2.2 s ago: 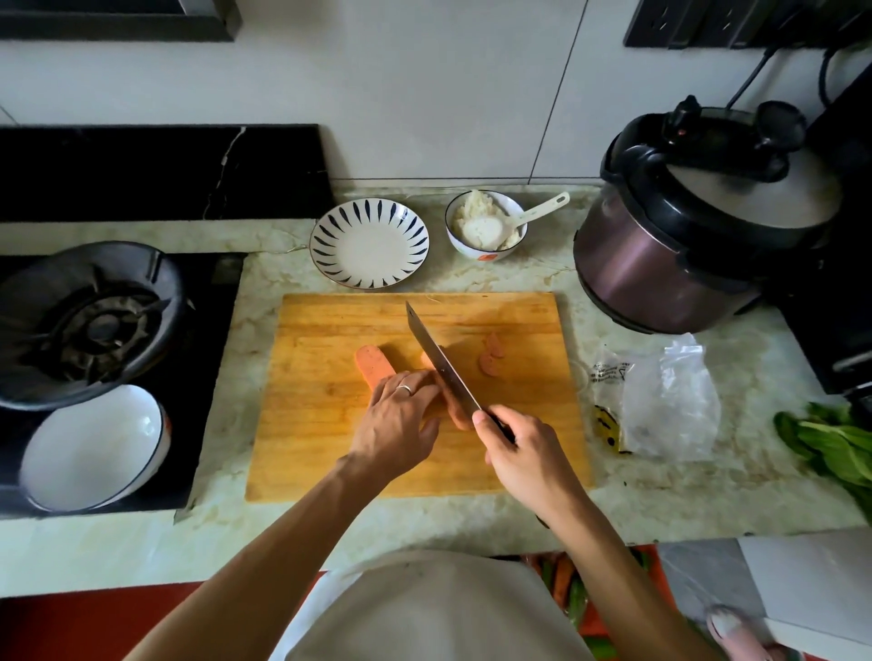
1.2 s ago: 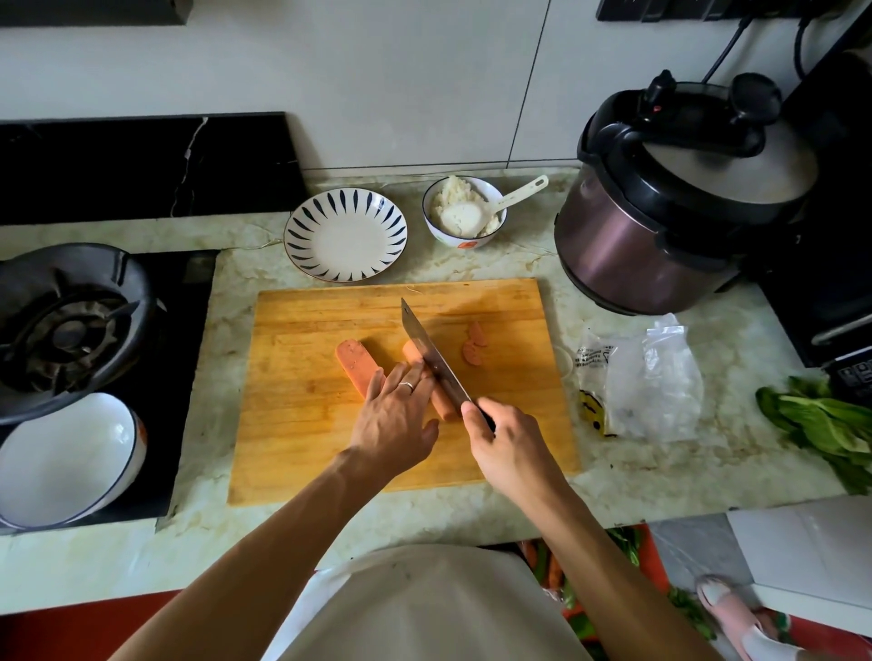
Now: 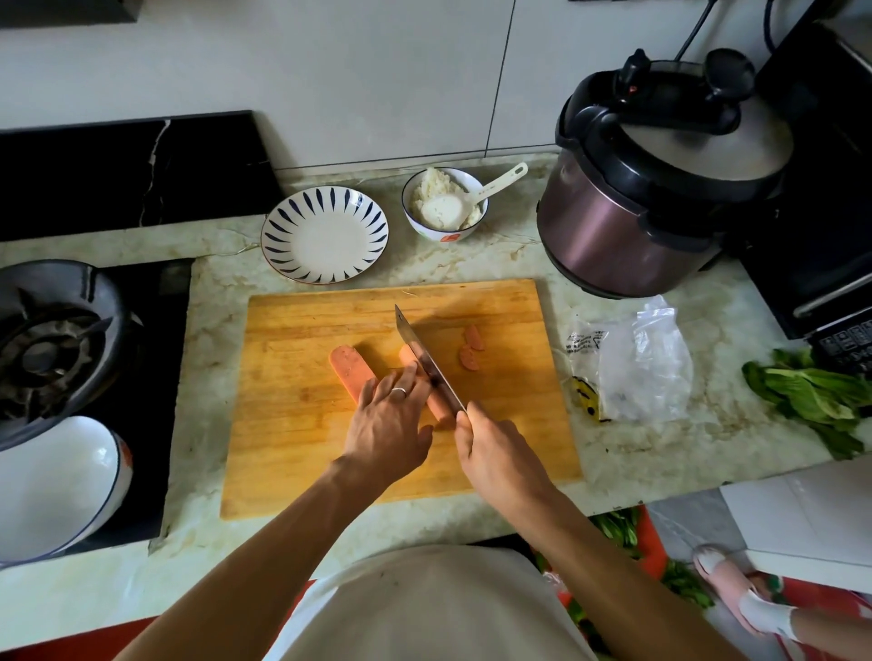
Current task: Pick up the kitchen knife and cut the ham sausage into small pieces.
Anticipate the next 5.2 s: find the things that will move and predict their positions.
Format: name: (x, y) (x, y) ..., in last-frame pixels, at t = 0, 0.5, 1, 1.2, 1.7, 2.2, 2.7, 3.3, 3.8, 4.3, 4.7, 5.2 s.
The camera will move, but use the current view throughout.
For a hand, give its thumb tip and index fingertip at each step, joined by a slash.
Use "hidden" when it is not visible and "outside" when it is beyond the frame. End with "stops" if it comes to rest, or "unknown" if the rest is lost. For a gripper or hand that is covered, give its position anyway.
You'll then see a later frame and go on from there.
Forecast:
kitchen knife with black handle: (432, 365) (433, 354) (425, 359) (428, 354) (420, 354) (413, 342) (415, 346) (392, 337) (365, 368) (352, 373) (353, 366) (352, 364)
ham sausage half: (354, 371) (354, 371) (354, 371) (354, 371) (354, 371) (354, 371) (354, 371) (354, 371) (351, 383) (345, 385) stops
left hand: (430, 424)/(428, 375) (437, 408)/(422, 375) (440, 406)/(415, 358) (447, 405)/(418, 351) (446, 405)/(418, 348) (441, 406)/(415, 346) (440, 406)/(413, 350) (351, 387)/(345, 373) (360, 385)/(340, 374) (356, 383)/(348, 362) (354, 384)/(352, 371) (355, 389)/(355, 368)
right hand: (458, 411)/(466, 427) (463, 396)/(469, 419) (450, 407)/(460, 417) (456, 398)/(465, 418) (443, 404)/(454, 416) (435, 384)/(446, 404) (436, 387)/(445, 408) (415, 369)/(420, 400) (393, 394)/(404, 425) (385, 404)/(403, 436) (383, 401)/(398, 425) (380, 398)/(391, 419)

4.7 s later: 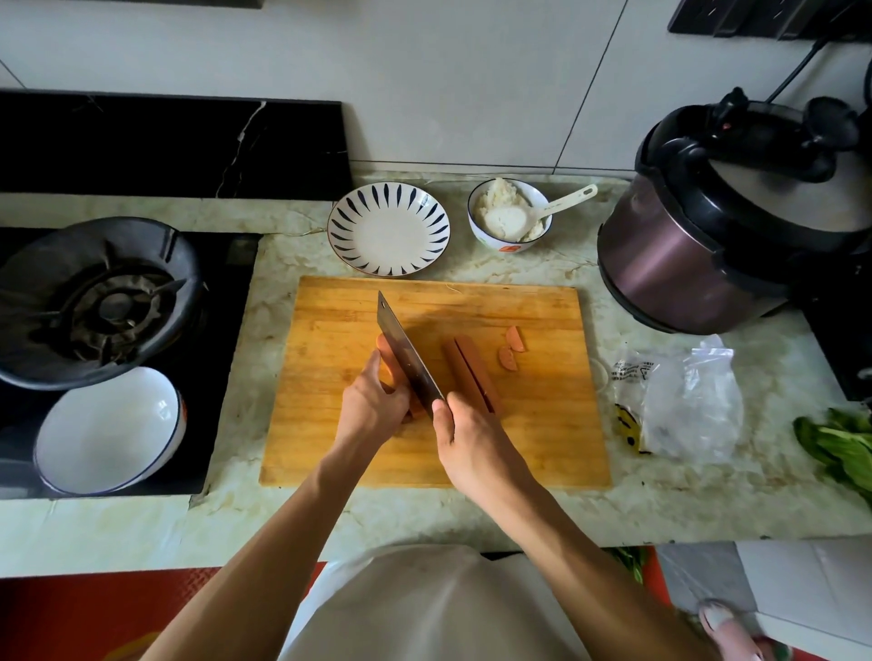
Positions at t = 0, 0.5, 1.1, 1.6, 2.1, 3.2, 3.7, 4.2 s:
kitchen knife with black handle: (413, 360) (410, 357) (409, 357) (413, 362) (410, 366) (409, 353) (459, 351) (443, 383)
ham sausage half: (396, 376) (396, 373) (397, 372) (398, 376) (396, 376) (393, 381) (394, 394) (398, 400)
left hand: (404, 377)/(403, 364) (403, 382)/(405, 362) (404, 381)/(408, 366) (404, 386)/(400, 357) (403, 382)/(402, 368) (398, 384)/(381, 363) (369, 406)/(389, 367) (379, 348)/(387, 333)
right hand: (437, 398)/(448, 424) (432, 394)/(440, 416) (433, 398)/(441, 418) (442, 393)/(456, 421) (438, 410)/(452, 430) (441, 386)/(458, 414) (487, 390)/(484, 417) (465, 425)/(488, 415)

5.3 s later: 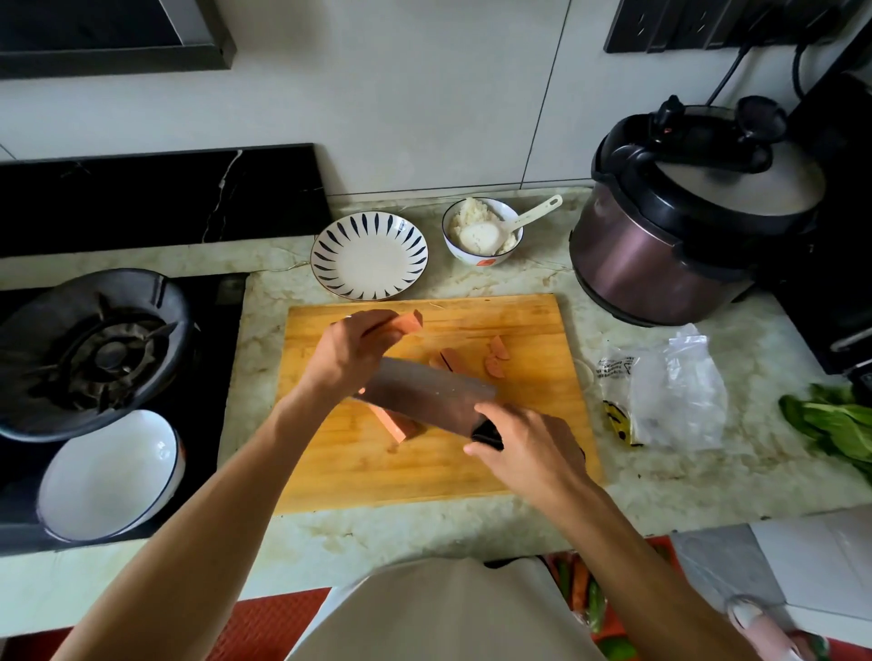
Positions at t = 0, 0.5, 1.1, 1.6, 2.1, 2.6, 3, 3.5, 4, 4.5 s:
kitchen knife with black handle: (433, 398) (468, 361) (469, 356) (466, 347) (436, 367) (428, 371) (431, 377) (439, 373) (423, 371) (412, 370)
ham sausage half: (392, 420) (388, 422) (394, 405) (382, 372) (369, 423) (369, 414) (375, 412) (376, 410) (375, 401) (380, 398)
ham sausage strip: (392, 327) (402, 416) (397, 397) (394, 365) (372, 390) (369, 395) (381, 397) stops
left hand: (395, 334)/(401, 329) (397, 413)/(417, 404) (394, 411)/(394, 394) (388, 390)/(386, 371) (362, 440)/(376, 403) (360, 427)/(378, 406) (385, 395)/(382, 380) (393, 433)/(400, 385) (386, 417)/(377, 377) (379, 416)/(364, 388)
right hand: (461, 441)/(474, 405) (484, 406)/(496, 397) (487, 406)/(497, 397) (485, 397)/(493, 392) (461, 415)/(466, 418) (451, 418)/(457, 421) (450, 421)/(454, 428) (457, 416)/(460, 422) (445, 411)/(447, 415) (425, 404)/(434, 402)

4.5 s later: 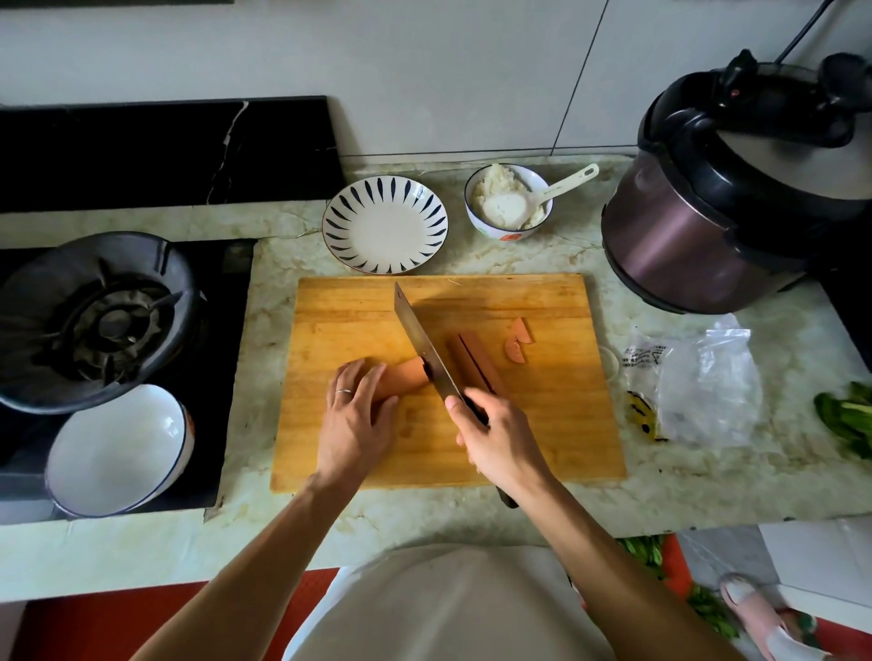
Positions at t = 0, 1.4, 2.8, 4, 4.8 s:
kitchen knife with black handle: (431, 354) (431, 362) (425, 371) (452, 378) (479, 372)
ham sausage half: (395, 380) (404, 379) (403, 384) (388, 403) (388, 403)
left hand: (393, 398)/(378, 369) (412, 389)/(409, 364) (409, 392)/(414, 372) (416, 360)/(444, 333) (438, 351)/(446, 335)
right hand: (445, 393)/(451, 387) (464, 402)/(466, 425) (451, 410)/(466, 431) (475, 436)/(476, 394) (497, 431)/(502, 388)

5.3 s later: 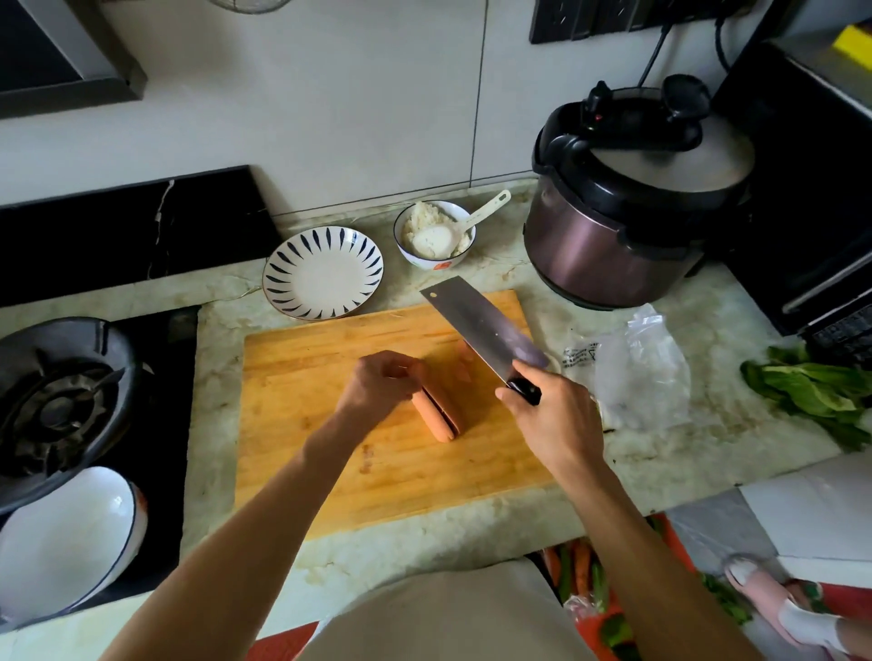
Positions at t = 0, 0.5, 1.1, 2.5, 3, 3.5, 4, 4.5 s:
kitchen knife with black handle: (484, 330) (512, 338) (406, 358) (358, 405) (353, 405) (346, 417) (356, 405) (338, 413)
ham sausage half: (342, 442) (342, 442) (350, 426) (348, 428) (347, 429) (341, 440) stops
small ham sausage end pieces: (416, 369) (473, 378) (462, 379) stops
left hand: (422, 386)/(424, 371) (450, 384)/(467, 365) (363, 427)/(365, 416) (355, 439)/(357, 414) (351, 451)/(352, 420) (351, 452)/(348, 420) (350, 448)/(348, 423) (341, 456)/(343, 430)
right hand: (501, 386)/(517, 357) (524, 389)/(539, 368) (437, 399)/(435, 395) (395, 441)/(396, 457) (397, 443)/(408, 442) (390, 449)/(402, 454) (391, 442)/(397, 465) (384, 449)/(408, 472)

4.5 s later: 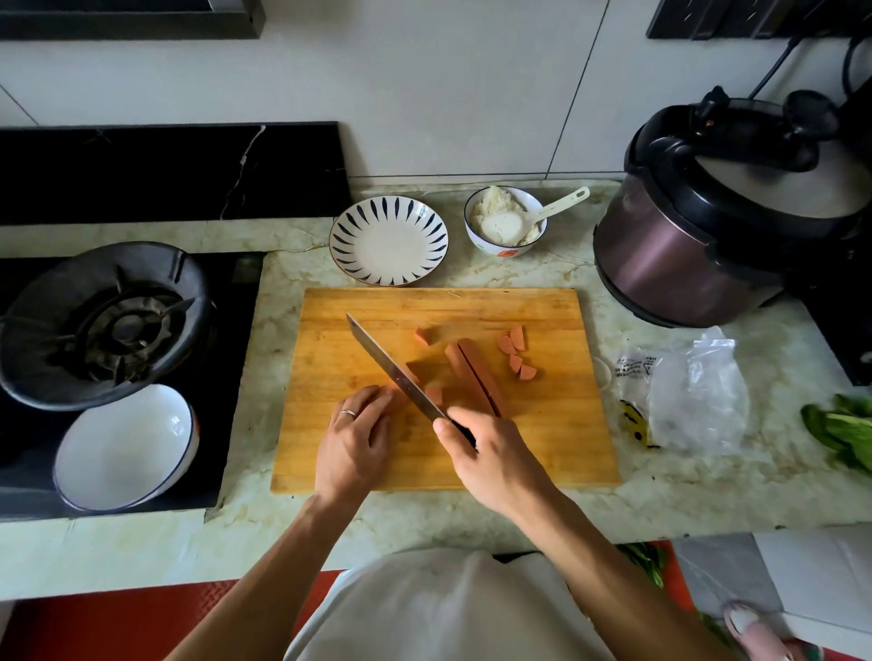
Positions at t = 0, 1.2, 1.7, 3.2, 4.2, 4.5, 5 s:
kitchen knife with black handle: (399, 376) (407, 382) (397, 386) (397, 381) (371, 385) (377, 375) (379, 380)
ham sausage half: (384, 402) (381, 406) (375, 406) (373, 406) (369, 410) stops
left hand: (383, 421)/(389, 395) (383, 422)/(386, 400) (375, 428)/(381, 402) (378, 416)/(380, 396) (376, 414)/(377, 393) (375, 413)/(376, 394) (372, 418)/(371, 398)
right hand: (438, 419)/(458, 445) (438, 419)/(434, 427) (435, 426)/(454, 457) (434, 420)/(452, 453) (402, 421)/(412, 432) (409, 411)/(411, 428) (415, 425)/(428, 448)

